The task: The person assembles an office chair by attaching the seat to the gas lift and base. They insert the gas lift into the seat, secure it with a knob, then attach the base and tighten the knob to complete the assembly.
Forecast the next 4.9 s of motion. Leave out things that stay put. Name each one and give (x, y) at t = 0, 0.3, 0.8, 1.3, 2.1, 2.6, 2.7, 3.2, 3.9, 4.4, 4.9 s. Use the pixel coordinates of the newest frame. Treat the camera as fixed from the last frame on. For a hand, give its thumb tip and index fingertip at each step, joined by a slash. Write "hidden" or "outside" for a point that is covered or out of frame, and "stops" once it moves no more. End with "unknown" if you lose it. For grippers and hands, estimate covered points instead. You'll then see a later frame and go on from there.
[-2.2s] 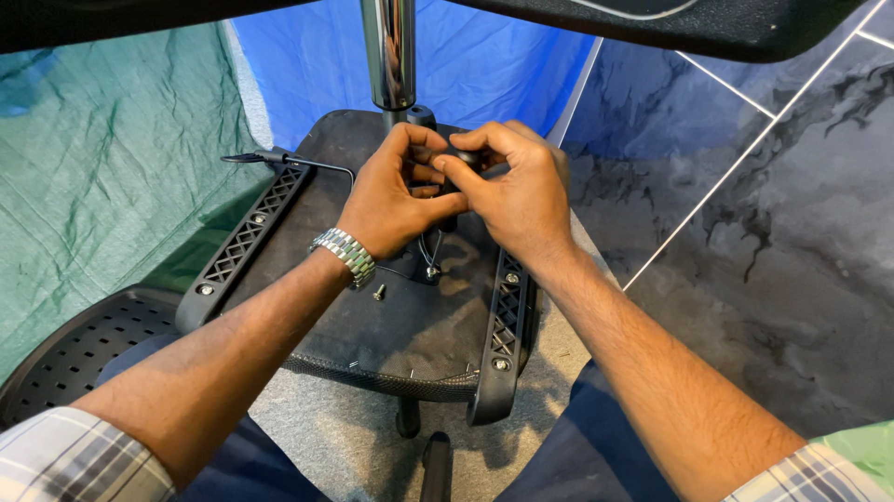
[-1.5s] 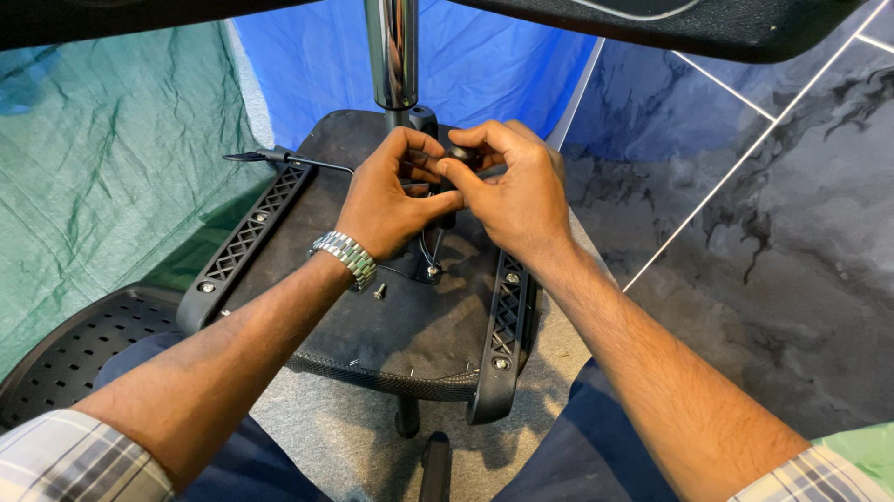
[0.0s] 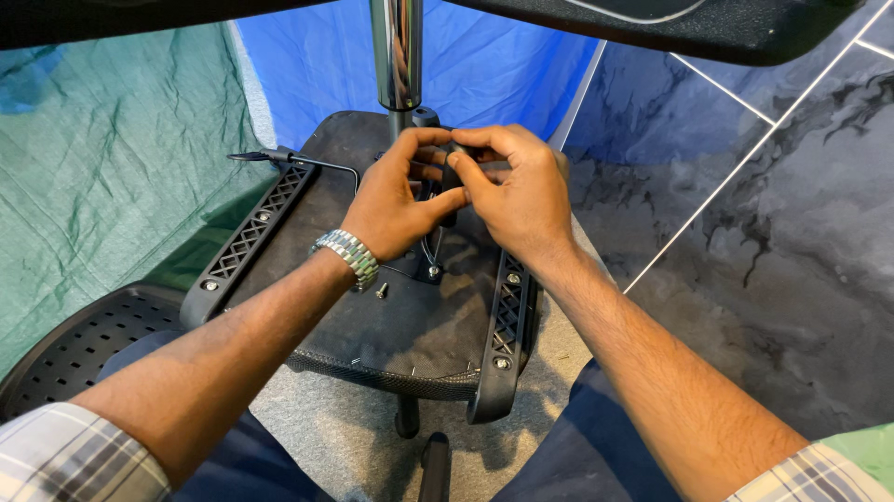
left hand: (465, 196)/(445, 143) (465, 190)/(448, 162) (461, 196)/(446, 146) (460, 194)/(433, 132) (456, 193)/(437, 128) (447, 188)/(428, 130) (450, 188)/(429, 129) (454, 190)/(438, 165) (461, 188)/(434, 165) (459, 198)/(436, 156) (453, 186)/(441, 148)
right hand: (455, 155)/(458, 137) (441, 159)/(473, 153) (443, 165)/(460, 142) (448, 162)/(449, 137) (440, 165)/(448, 135) (444, 169)/(451, 121) (447, 166)/(443, 125) (428, 173)/(457, 149) (437, 170)/(470, 158) (434, 177)/(457, 148) (442, 172)/(442, 129)

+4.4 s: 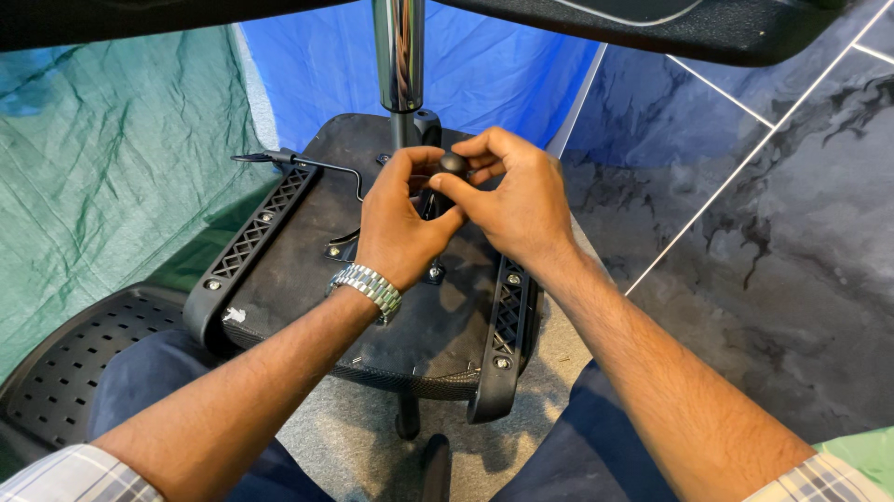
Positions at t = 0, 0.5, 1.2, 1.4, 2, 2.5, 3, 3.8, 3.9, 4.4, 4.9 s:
left hand: (461, 201)/(439, 159) (456, 189)/(443, 151) (445, 192)/(434, 163) (451, 193)/(435, 155) (446, 195)/(431, 166) (459, 194)/(433, 160) (452, 194)/(430, 133) (451, 193)/(434, 140) (449, 194)/(424, 121) (463, 198)/(438, 170) (450, 201)/(437, 161)
right hand: (437, 181)/(460, 151) (445, 175)/(445, 132) (437, 181)/(435, 133) (436, 175)/(436, 137) (435, 183)/(440, 130) (431, 173)/(452, 150) (451, 174)/(444, 134) (435, 181)/(450, 137) (442, 182)/(442, 136) (435, 177)/(465, 162) (444, 179)/(442, 141)

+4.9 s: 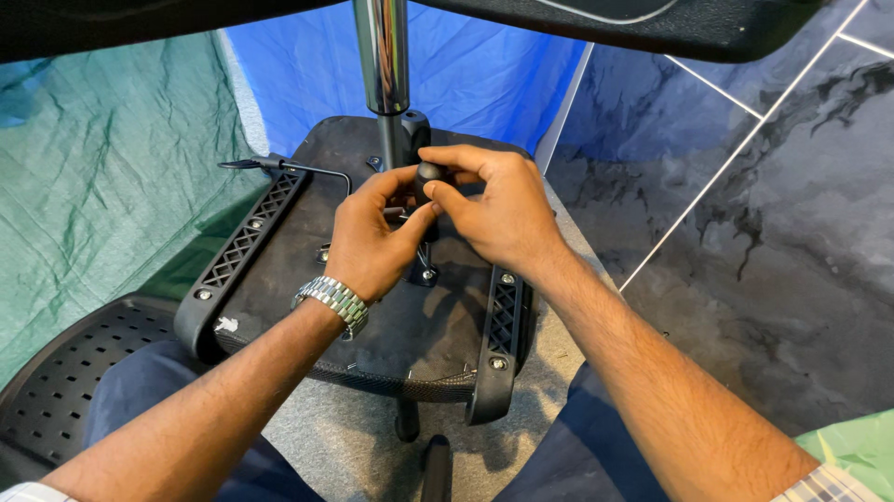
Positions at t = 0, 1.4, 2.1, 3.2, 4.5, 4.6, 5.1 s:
right hand: (429, 187)/(426, 148) (419, 187)/(425, 139) (416, 186)/(450, 165) (429, 182)/(428, 142) (418, 195)/(444, 173) (415, 195)/(450, 176) (433, 187)/(427, 154)

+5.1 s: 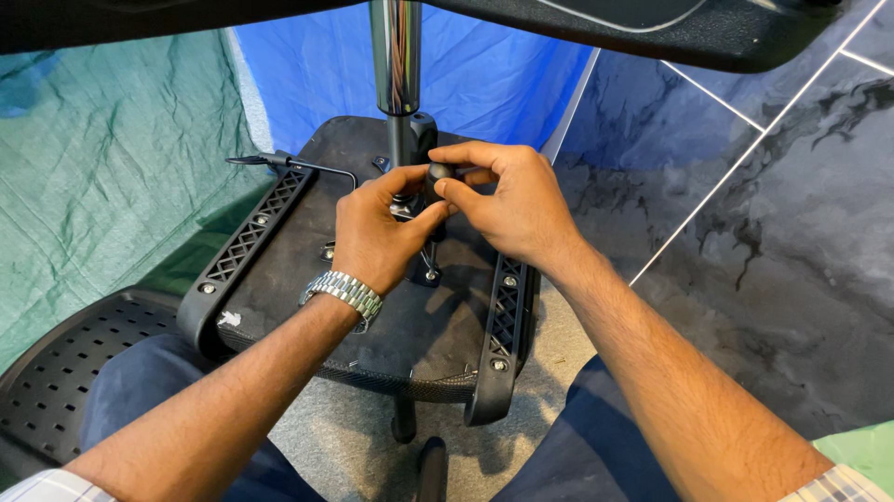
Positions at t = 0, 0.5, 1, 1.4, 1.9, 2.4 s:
left hand: (449, 205)/(429, 172) (452, 194)/(420, 180) (454, 194)/(421, 182) (454, 192)/(432, 174) (449, 190)/(444, 157) (458, 212)/(432, 157)
right hand: (439, 185)/(434, 151) (449, 185)/(432, 155) (437, 184)/(429, 149) (435, 171)/(458, 163) (437, 182)/(446, 133) (430, 174)/(442, 154)

